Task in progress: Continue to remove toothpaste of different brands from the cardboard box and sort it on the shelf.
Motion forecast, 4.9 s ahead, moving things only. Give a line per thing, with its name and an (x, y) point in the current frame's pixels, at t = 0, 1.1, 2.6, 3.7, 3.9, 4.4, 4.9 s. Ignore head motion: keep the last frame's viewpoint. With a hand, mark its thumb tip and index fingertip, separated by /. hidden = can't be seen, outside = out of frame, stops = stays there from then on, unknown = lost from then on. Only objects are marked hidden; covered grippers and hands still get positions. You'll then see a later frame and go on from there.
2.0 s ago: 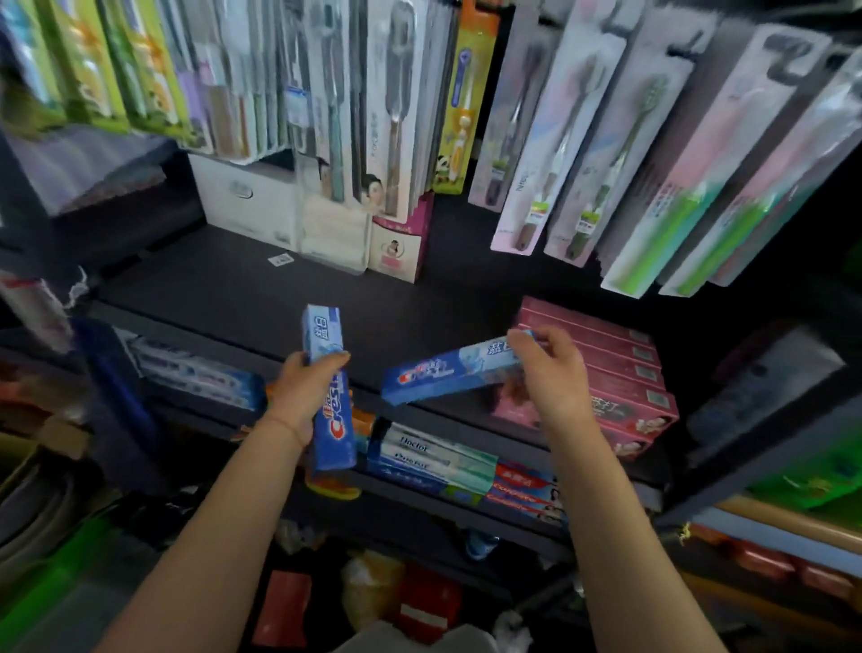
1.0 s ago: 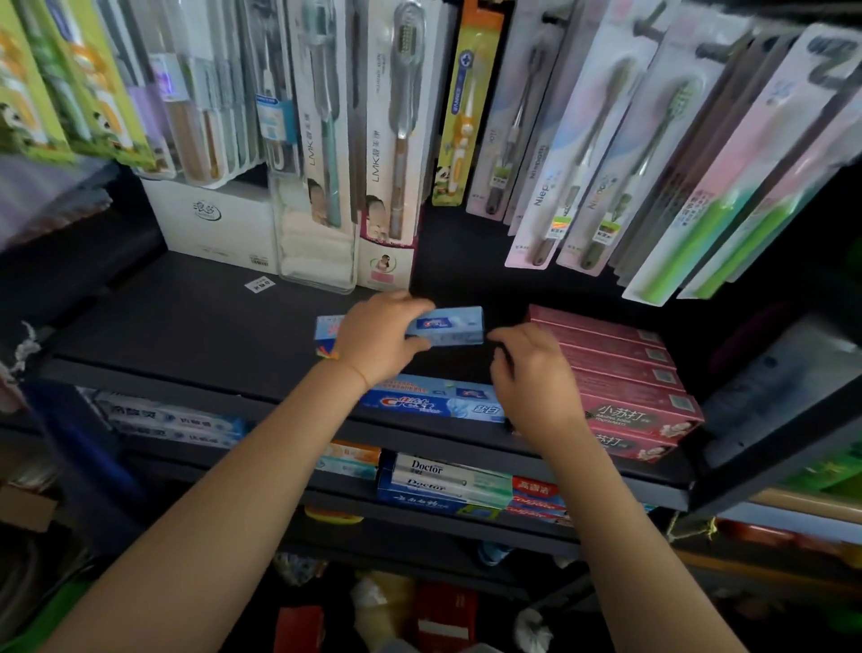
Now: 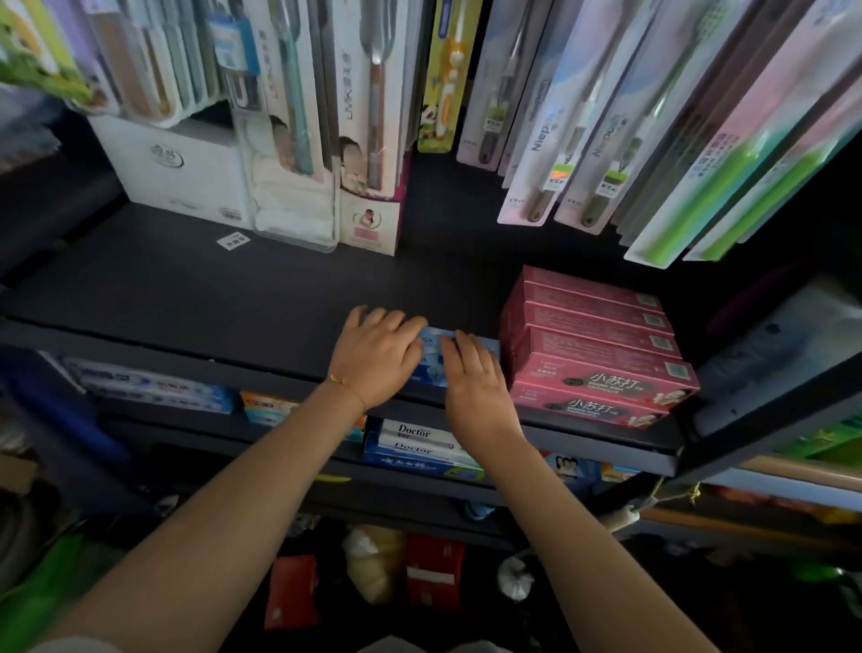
blue Crest toothpaste box: (428, 365) (411, 348) stops
blue Crest toothpaste box: (431, 338) (421, 322) stops
left hand: (415, 339)/(413, 329) outside outside outside outside outside outside
right hand: (459, 385)/(449, 330) outside outside outside outside outside outside

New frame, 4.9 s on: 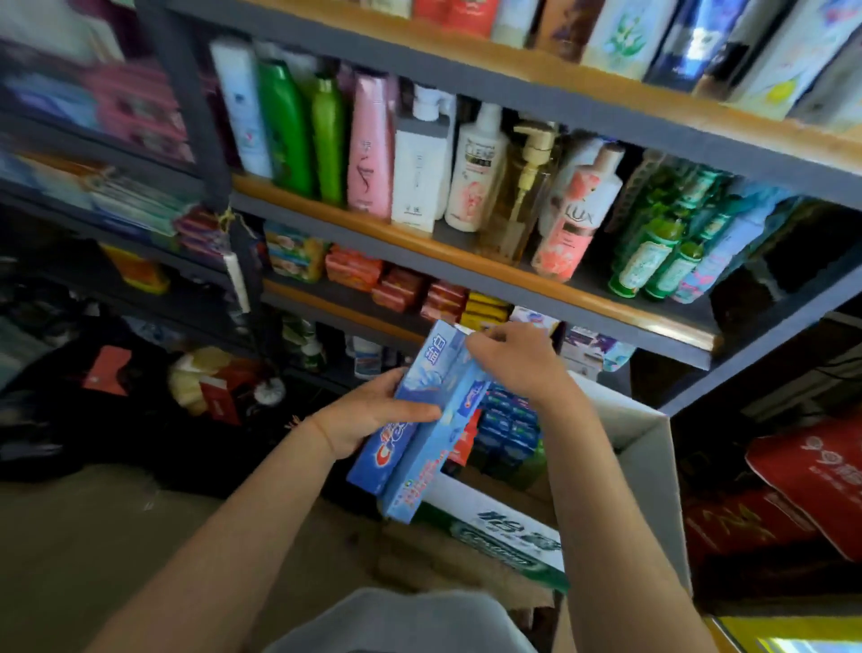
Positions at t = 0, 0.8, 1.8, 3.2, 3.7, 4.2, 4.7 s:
blue Crest toothpaste box: (407, 407) (6, 319) outside outside (42, 98) (58, 102) (52, 99)
blue Crest toothpaste box: (438, 438) (95, 322) (12, 66) (104, 110) (95, 104) stops
left hand: (444, 418)/(442, 387) (22, 298)/(64, 293) outside outside (48, 117)/(62, 92) (44, 109)/(45, 66) (42, 106)/(36, 62)
right hand: (469, 339)/(492, 364) (30, 248)/(81, 281) (27, 59)/(30, 69) (86, 118)/(93, 102) (71, 116)/(75, 94) (63, 114)/(89, 77) (63, 116)/(80, 81)

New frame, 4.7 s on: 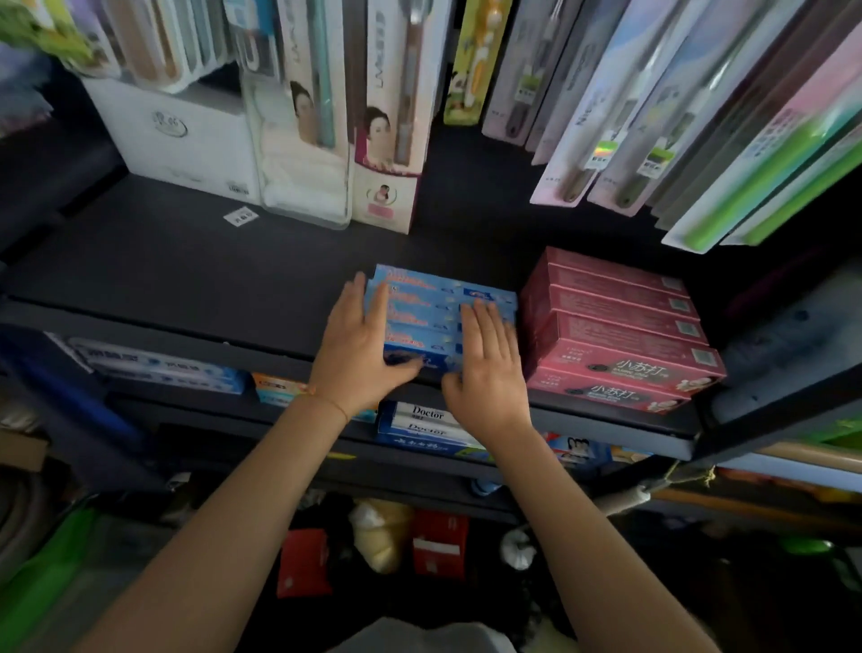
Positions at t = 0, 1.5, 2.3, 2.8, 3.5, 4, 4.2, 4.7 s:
blue Crest toothpaste box: (431, 345) hidden hidden hidden hidden hidden hidden (440, 361)
left hand: (420, 359)/(383, 284) outside outside outside outside outside outside outside
right hand: (456, 370)/(471, 311) outside outside outside outside outside outside outside

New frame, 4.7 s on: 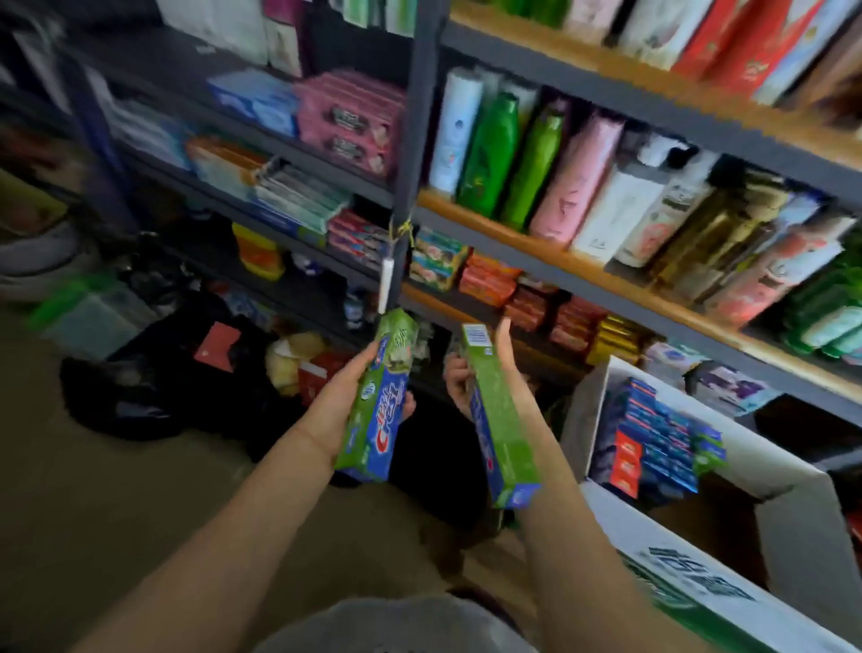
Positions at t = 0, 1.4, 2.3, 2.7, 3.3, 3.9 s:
green and blue Crest toothpaste box: (379, 396) (160, 107) (175, 61) (216, 46) (270, 69) (253, 56)
green and blue Crest toothpaste box: (496, 415) (189, 31) (242, 41) (255, 42) (235, 12) (235, 12)
left hand: (384, 345)/(409, 369) (167, 82)/(190, 101) (194, 48)/(199, 61) (214, 62)/(224, 50) (267, 91)/(281, 57) (256, 64)/(266, 54)
right hand: (495, 314)/(473, 349) (247, 56)/(247, 63) (276, 66)/(293, 64) (292, 69)/(306, 57) (294, 103)/(299, 81) (267, 79)/(268, 80)

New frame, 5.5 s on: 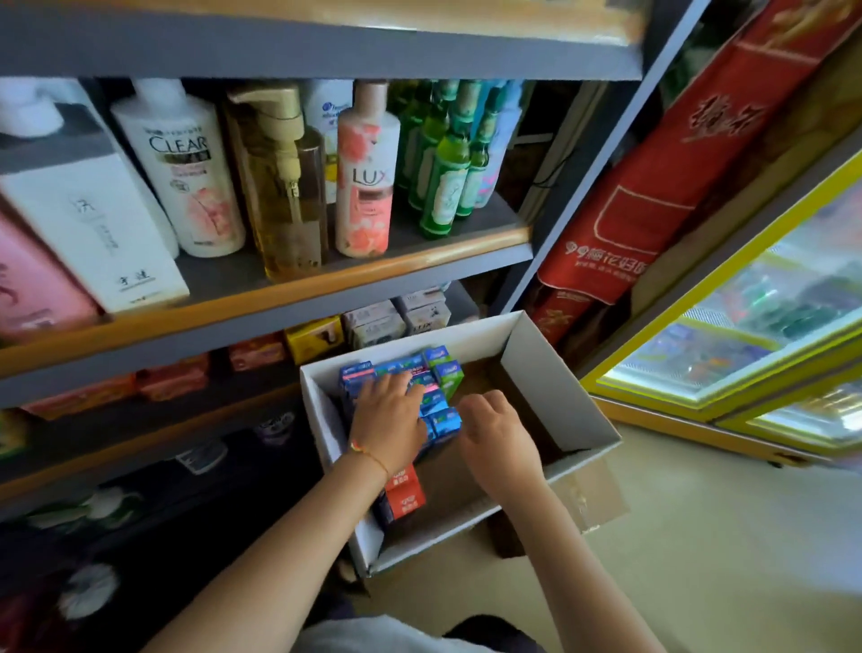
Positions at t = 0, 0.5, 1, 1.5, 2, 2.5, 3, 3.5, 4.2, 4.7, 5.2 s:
green and blue Crest toothpaste box: (448, 376) (452, 377) (507, 392) (442, 427) (437, 438) outside hidden hidden hidden hidden hidden
green and blue Crest toothpaste box: (436, 355) (436, 355) (442, 367) (448, 378) (528, 381) outside outside outside hidden outside hidden
left hand: (416, 427)/(416, 400) (436, 414)/(439, 398) (538, 371)/(507, 360) (459, 391)/(433, 395) (436, 407)/(447, 410) outside unknown
right hand: (464, 424)/(460, 407) (465, 401)/(452, 373) (498, 299)/(492, 304) (461, 377)/(447, 354) (521, 325)/(514, 314) (234, 645)/outside unknown

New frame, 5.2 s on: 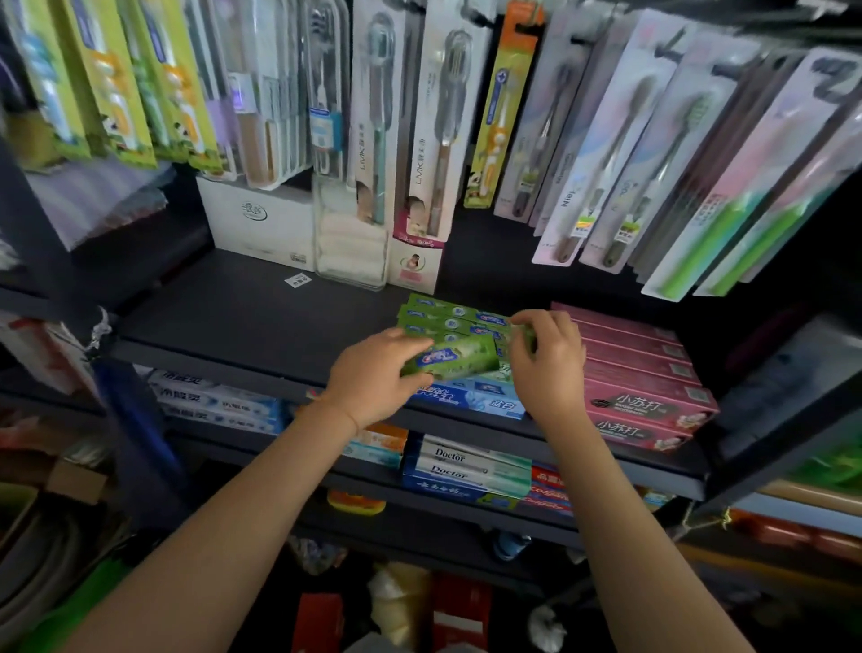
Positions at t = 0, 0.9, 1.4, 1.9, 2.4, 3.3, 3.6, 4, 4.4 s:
green and blue Crest toothpaste box: (438, 359) (460, 370) (462, 364) (462, 364) hidden hidden hidden hidden hidden
left hand: (434, 371)/(434, 333) (460, 372)/(439, 320) (481, 388)/(479, 366) outside outside outside outside outside outside
right hand: (520, 334)/(514, 323) (493, 398)/(502, 345) (507, 440)/(497, 419) outside outside outside outside outside outside

